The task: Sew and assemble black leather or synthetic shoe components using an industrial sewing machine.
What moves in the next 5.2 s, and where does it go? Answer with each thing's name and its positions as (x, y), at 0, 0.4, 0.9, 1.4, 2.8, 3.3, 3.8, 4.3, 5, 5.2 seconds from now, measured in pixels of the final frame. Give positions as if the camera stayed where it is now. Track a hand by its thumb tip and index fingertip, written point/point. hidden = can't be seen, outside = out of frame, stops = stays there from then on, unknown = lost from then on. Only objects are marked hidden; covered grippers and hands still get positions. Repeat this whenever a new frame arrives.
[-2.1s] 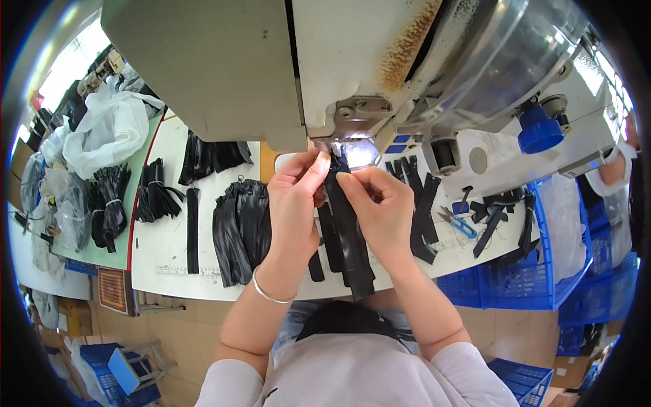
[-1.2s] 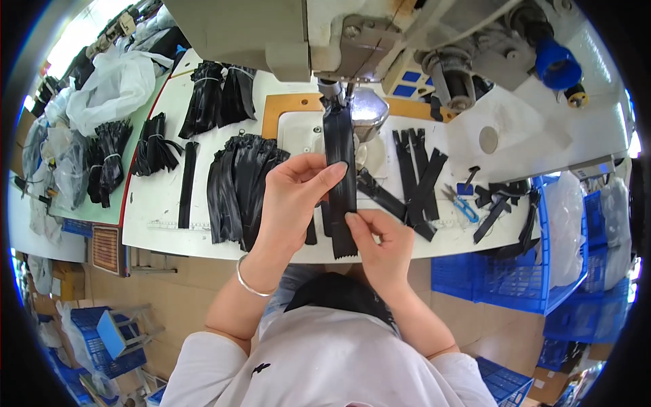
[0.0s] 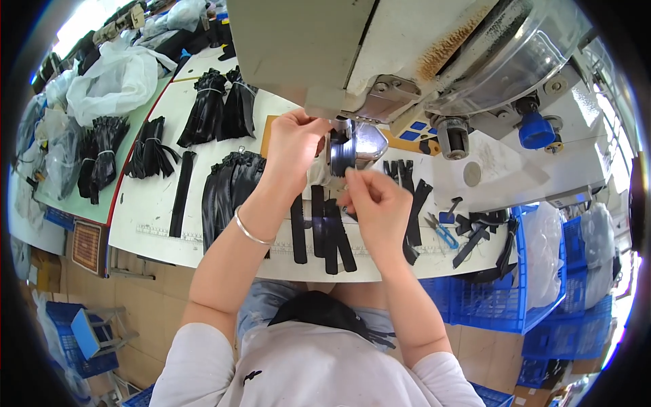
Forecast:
black zipper: (340, 151) (338, 128) (227, 165) (233, 207) hidden hidden hidden hidden hidden hidden
black zipper: (419, 201) (417, 193) (422, 193) (441, 191) (332, 291) (312, 264) (336, 255) (343, 214) (337, 200) (338, 202)
narrow black strip: (298, 229) (298, 229) (298, 229) (298, 229) (301, 242) (307, 265) hidden hidden hidden hidden
left hand: (332, 119)/(330, 128) (321, 104)/(323, 101) (225, 165)/(242, 150) (215, 200)/(203, 189) (307, 190)/(308, 185) (323, 216)/(326, 209) (332, 221)/(332, 201) (335, 163)/(336, 152) (337, 132)/(340, 130) (333, 133)/(339, 128)
right hand: (351, 175)/(347, 181) (409, 213)/(411, 201) (426, 199)/(436, 174) (458, 170)/(452, 171) (346, 276)/(349, 266) (348, 247)/(356, 239) (345, 232)/(349, 219) (342, 193)/(346, 191) (347, 160)/(346, 167) (348, 160)/(348, 165)

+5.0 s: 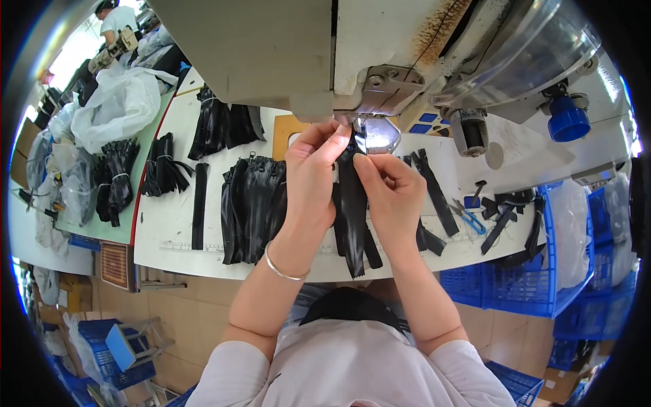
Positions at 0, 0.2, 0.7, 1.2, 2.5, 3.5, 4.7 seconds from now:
black zipper: (352, 203) (354, 206) (357, 207) (350, 196) (353, 166) (261, 214) hidden
black zipper: (435, 193) (435, 193) (435, 193) (435, 193) (435, 193) (444, 189) (388, 276)
left hand: (345, 130)/(347, 127) (340, 132)/(346, 125) (343, 132)/(348, 135) (353, 183)/(353, 182) (342, 135)/(346, 138) (253, 209)/(245, 204) (380, 247)/(372, 244)
right hand: (359, 159)/(359, 166) (360, 158)/(361, 163) (359, 173)/(366, 173) (360, 235)/(361, 238) (362, 162)/(364, 168) (446, 173)/(451, 166) (389, 266)/(393, 266)

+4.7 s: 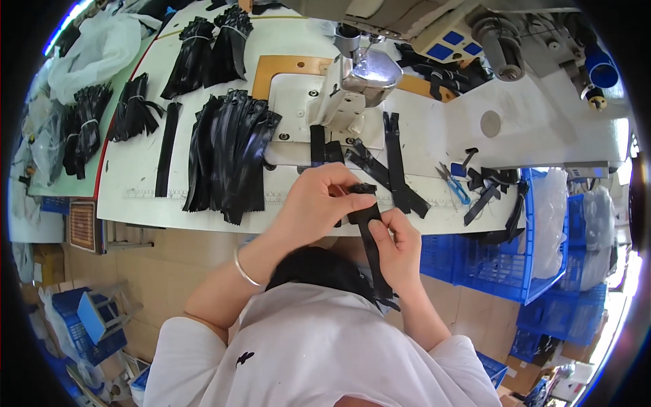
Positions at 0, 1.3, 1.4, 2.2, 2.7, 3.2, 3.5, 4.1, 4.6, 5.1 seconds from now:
black zipper: (371, 234) (362, 194) (354, 176) (351, 153) (345, 150) (334, 141) (338, 141) (341, 133) (345, 106) (347, 72)
narrow black strip: (317, 151) (361, 194) (353, 177) hidden hidden hidden hidden hidden hidden hidden
left hand: (365, 200)/(357, 197) (345, 135)/(345, 121) (344, 119)/(344, 109) (344, 66)/(347, 65) (336, 88)/(332, 89) (338, 133)/(334, 136) (343, 132)/(337, 133) (348, 110)/(343, 117) (343, 69)/(338, 78) (332, 36)/(330, 44)
right hand: (372, 224)/(376, 225) (359, 159)/(357, 158) (357, 148)/(356, 148) (359, 96)/(357, 105) (353, 134)/(357, 133) (340, 186)/(341, 186) (344, 186)/(346, 188) (348, 171)/(351, 172) (358, 106)/(358, 114) (395, 163)/(391, 160)

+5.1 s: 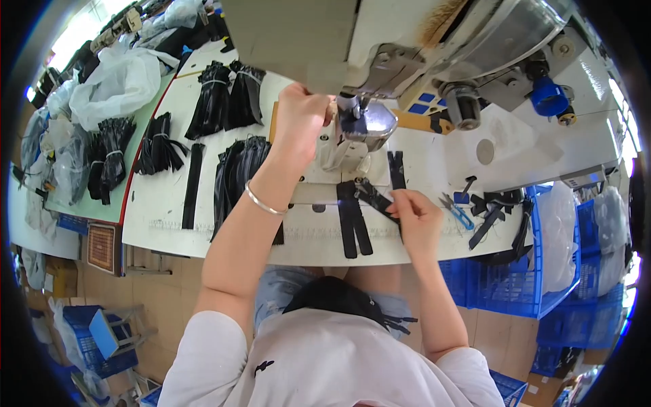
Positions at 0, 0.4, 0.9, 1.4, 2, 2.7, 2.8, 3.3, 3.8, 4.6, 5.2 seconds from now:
black zipper: (349, 120) (283, 121) (253, 197) hidden hidden hidden hidden hidden hidden hidden hidden
black zipper: (397, 175) (397, 175) (401, 200) (413, 215) (375, 300) (378, 253) (381, 262) (369, 247) (355, 196) (358, 193) (352, 182)
narrow black strip: (359, 221) (359, 221) (359, 221) (359, 221) (359, 221) (372, 237) (378, 252) (366, 242) (352, 197) hidden hidden
left hand: (334, 88)/(333, 96) (277, 99)/(277, 108) (219, 194)/(215, 202) (395, 235)/(381, 206) (379, 256)/(376, 251) (350, 184)/(349, 182) (357, 193)/(359, 191) (353, 196)/(350, 182) (344, 123)/(346, 120) (347, 140)/(339, 134) (348, 168)/(344, 173)
right hand: (397, 196)/(394, 194) (411, 215)/(412, 216) (408, 200)/(413, 189) (421, 187)/(430, 197) (388, 273)/(393, 274) (382, 225)/(383, 217) (378, 220)/(380, 212) (364, 212)/(363, 207) (356, 152)/(355, 157) (360, 168)/(363, 166) (355, 223)/(355, 223)

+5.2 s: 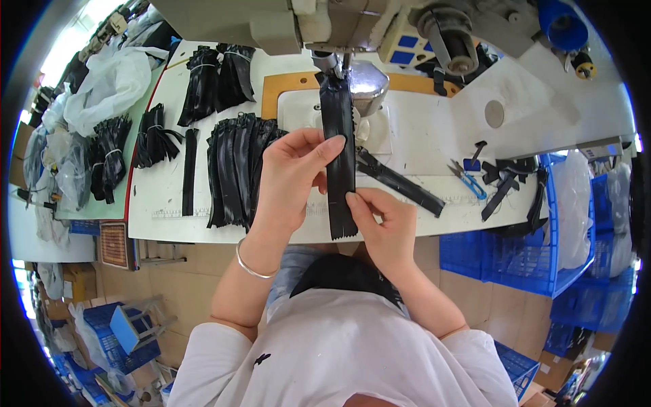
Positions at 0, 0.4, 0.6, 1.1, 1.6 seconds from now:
black zipper: (339, 155) (338, 150) (340, 140) (335, 106) (337, 85)
left hand: (337, 140)/(335, 146) (338, 119)/(335, 125) (333, 94)/(335, 103) (317, 60)/(313, 64) (286, 40)/(293, 43)
right hand: (352, 199)/(352, 198) (349, 182)/(350, 183) (352, 157)/(353, 160) (348, 109)/(346, 115) (381, 176)/(386, 163)

